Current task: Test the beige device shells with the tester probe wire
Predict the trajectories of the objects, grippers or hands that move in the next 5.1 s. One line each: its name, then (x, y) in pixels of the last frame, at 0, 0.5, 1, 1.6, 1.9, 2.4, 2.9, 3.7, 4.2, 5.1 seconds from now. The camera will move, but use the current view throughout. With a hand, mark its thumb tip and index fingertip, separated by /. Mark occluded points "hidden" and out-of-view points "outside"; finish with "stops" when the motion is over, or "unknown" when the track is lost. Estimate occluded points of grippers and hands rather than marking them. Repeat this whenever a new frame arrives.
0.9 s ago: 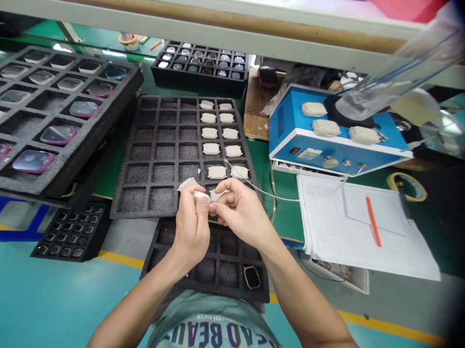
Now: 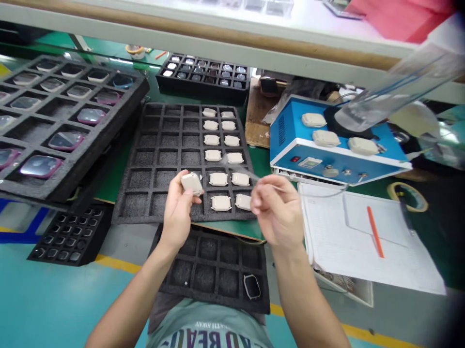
beige device shell: (192, 184) (214, 184) (217, 184) (217, 184) (217, 182) stops
left hand: (194, 186)/(190, 174) (217, 192)/(210, 177) (219, 193)/(214, 177) (220, 194)/(215, 177) (221, 192)/(214, 177) stops
right hand: (263, 185)/(264, 182) (246, 185)/(240, 182) (236, 187)/(235, 186) (236, 187)/(235, 185) (236, 185)/(233, 184) (236, 181)/(233, 179) stops

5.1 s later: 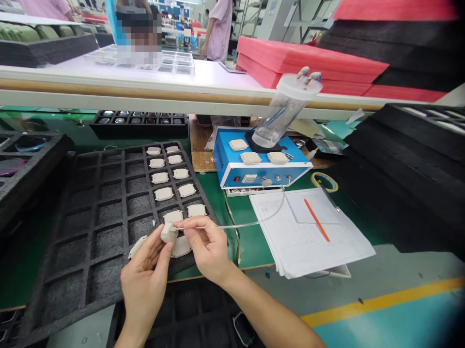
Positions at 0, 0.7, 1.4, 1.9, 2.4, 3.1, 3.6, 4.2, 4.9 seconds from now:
beige device shell: (169, 232) (169, 232) (170, 233) (168, 233) (139, 221) (136, 231) (146, 237) (144, 233) (144, 233)
beige device shell: (137, 246) (137, 246) (137, 246) (137, 246) (137, 246) (137, 246) (137, 246) (158, 251) (158, 250)
thin translucent tester probe wire: (242, 225) (242, 225) (242, 225) (240, 226) (255, 226) (243, 225) (248, 229) stops
left hand: (174, 242)/(163, 227) (174, 242)/(164, 226) (174, 242)/(163, 226) (174, 243)/(164, 226) (127, 222)/(139, 215) (123, 238)/(134, 228) (141, 244)/(144, 235) (163, 251)/(155, 244) (169, 253)/(161, 248)
right hand: (187, 229)/(182, 229) (186, 230)/(181, 229) (186, 230)/(182, 229) (187, 230)/(181, 229) (182, 237)/(173, 227) (154, 230)/(153, 229) (180, 220)/(176, 211) (188, 230)/(185, 230) (172, 240)/(169, 240)

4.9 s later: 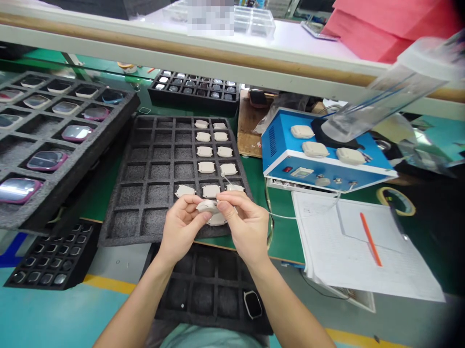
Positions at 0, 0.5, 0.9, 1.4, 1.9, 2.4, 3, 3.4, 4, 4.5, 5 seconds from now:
beige device shell: (208, 206) (199, 206) (195, 207) (197, 207) (189, 205) (193, 199) (205, 197) (207, 198) (207, 198) (205, 193) (205, 193)
thin translucent tester probe wire: (282, 217) (282, 217) (282, 217) (282, 217) (282, 217) (288, 198) (291, 210) (291, 211) (291, 211) (282, 205) (284, 204)
left hand: (213, 212)/(204, 207) (198, 205)/(200, 196) (193, 204)/(197, 196) (197, 205)/(201, 200) (201, 204)/(194, 198) (192, 197)/(191, 186) (213, 203)/(202, 189) (214, 203)/(204, 189) (215, 205)/(205, 189) (214, 201)/(202, 185) (212, 199)/(199, 184)
right hand: (218, 202)/(216, 201) (206, 216)/(208, 212) (200, 217)/(205, 217) (194, 217)/(207, 207) (309, 206)/(332, 208) (260, 195)/(265, 192) (231, 197)/(231, 198) (230, 196)/(227, 195) (231, 196)/(226, 194) (230, 192)/(226, 192) (229, 192)/(224, 190)

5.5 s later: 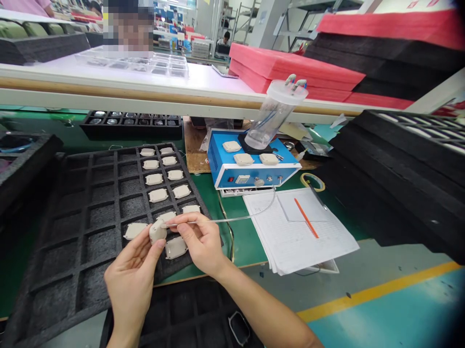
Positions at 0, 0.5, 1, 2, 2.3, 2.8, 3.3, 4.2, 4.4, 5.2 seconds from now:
beige device shell: (158, 231) (156, 239) (166, 238) (157, 236) (157, 236) (216, 155) (259, 153) (247, 158) stops
beige device shell with dark screen: (240, 328) (240, 328) (240, 328) (240, 328) (240, 328) (240, 328) (240, 328) (208, 321) (141, 241) (161, 232)
thin translucent tester probe wire: (234, 219) (228, 231) (239, 225) (220, 227) (237, 228) stops
left hand: (163, 239)/(148, 225) (155, 242)/(151, 228) (169, 242)/(161, 228) (163, 241)/(153, 232) (159, 238)/(153, 227) (226, 170)/(222, 151) (260, 161)/(253, 143) (207, 331)/(208, 321) (148, 251)/(139, 238) (161, 235)/(154, 228)
right hand: (177, 226)/(171, 226) (168, 236)/(161, 238) (179, 239)/(170, 240) (222, 215)/(216, 216) (247, 194)/(246, 196) (286, 211)/(278, 210) (288, 284)/(281, 284) (247, 294)/(238, 268) (260, 224)/(255, 224) (190, 219)/(188, 218)

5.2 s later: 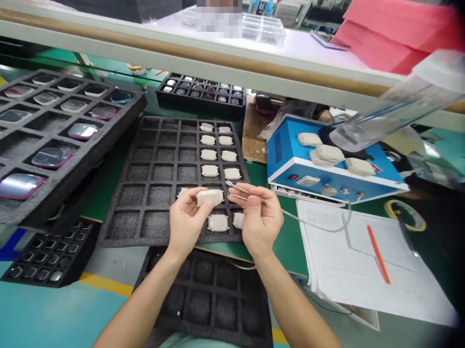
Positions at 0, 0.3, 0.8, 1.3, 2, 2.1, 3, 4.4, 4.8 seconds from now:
thin translucent tester probe wire: (302, 220) (297, 219) (297, 217) (297, 217) (293, 212) stops
left hand: (215, 200)/(208, 192) (217, 200)/(209, 186) (220, 202)/(211, 186) (220, 202)/(211, 186) (219, 200)/(208, 183) stops
right hand: (251, 194)/(247, 193) (243, 198)/(237, 196) (241, 198)/(234, 196) (240, 198)/(234, 196) (241, 195)/(234, 193) stops

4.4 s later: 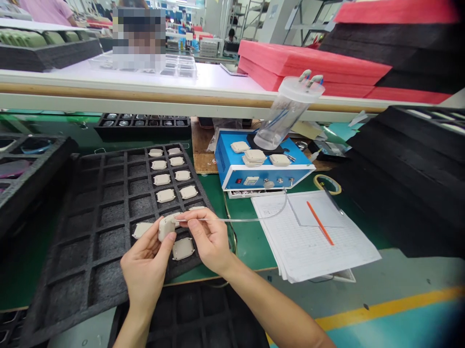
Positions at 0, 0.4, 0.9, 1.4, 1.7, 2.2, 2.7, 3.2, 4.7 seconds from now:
beige device shell with dark screen: (168, 227) (167, 227) (168, 225) (139, 255) (148, 272) (145, 282) (145, 282) hidden hidden
beige device shell with dark screen: outside outside outside outside outside outside outside (173, 227) (170, 228)
thin translucent tester probe wire: (243, 219) (242, 220) (243, 219) (255, 233) (254, 234) (247, 237) (253, 238) (250, 234) (243, 228)
left hand: (175, 231)/(162, 216) (175, 232)/(162, 217) (173, 232)/(160, 218) (145, 259)/(142, 244) (139, 279)/(142, 257) outside outside (177, 230)/(169, 221) (175, 233)/(167, 225)
right hand: (189, 221)/(181, 221) (189, 221)/(182, 220) (189, 221)/(181, 219) (203, 219)/(198, 219) (202, 220)/(198, 221) (198, 224)/(194, 224) (200, 223)/(196, 222) (195, 228)/(186, 225) (196, 226)/(188, 222)

